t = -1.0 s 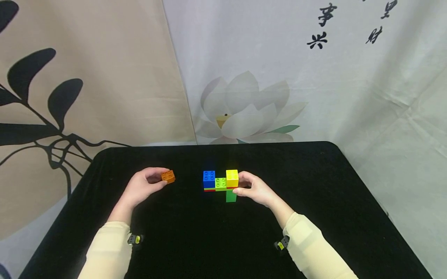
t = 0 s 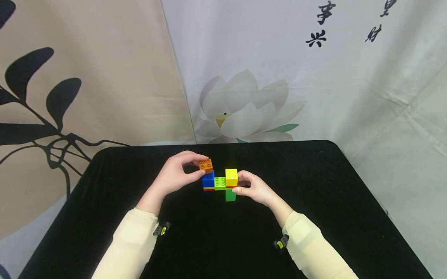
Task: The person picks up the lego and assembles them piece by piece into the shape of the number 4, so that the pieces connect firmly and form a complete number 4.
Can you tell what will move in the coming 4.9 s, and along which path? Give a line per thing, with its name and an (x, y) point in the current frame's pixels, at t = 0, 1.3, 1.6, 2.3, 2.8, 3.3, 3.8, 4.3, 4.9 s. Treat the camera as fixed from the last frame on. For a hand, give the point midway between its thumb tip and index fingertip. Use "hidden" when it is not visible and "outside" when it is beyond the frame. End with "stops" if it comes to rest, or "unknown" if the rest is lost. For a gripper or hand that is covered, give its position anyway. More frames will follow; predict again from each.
orange lego brick: (206, 166) (232, 169) stops
left hand: (201, 166) (227, 170) (227, 170) (227, 171) (227, 172) (218, 165) (182, 159) (166, 166) (167, 170)

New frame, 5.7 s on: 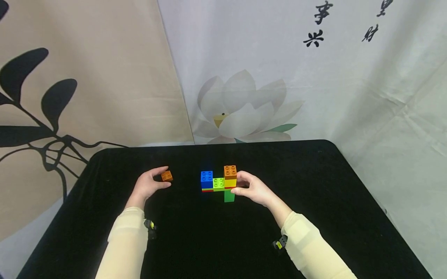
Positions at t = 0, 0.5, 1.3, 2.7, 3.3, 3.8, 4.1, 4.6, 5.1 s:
orange lego brick: (166, 176) (167, 177) (164, 176) (204, 172) (206, 174) (207, 173) stops
left hand: (164, 174) (164, 175) (161, 174) (203, 171) (206, 174) (208, 176) (207, 175) (205, 173) (202, 173)

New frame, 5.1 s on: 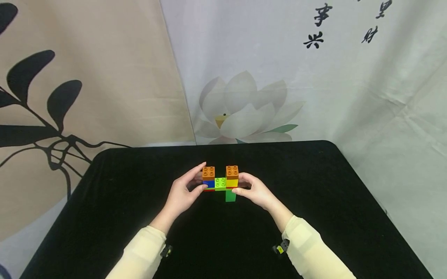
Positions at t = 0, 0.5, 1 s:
orange lego brick: (232, 172) (232, 163) (232, 163)

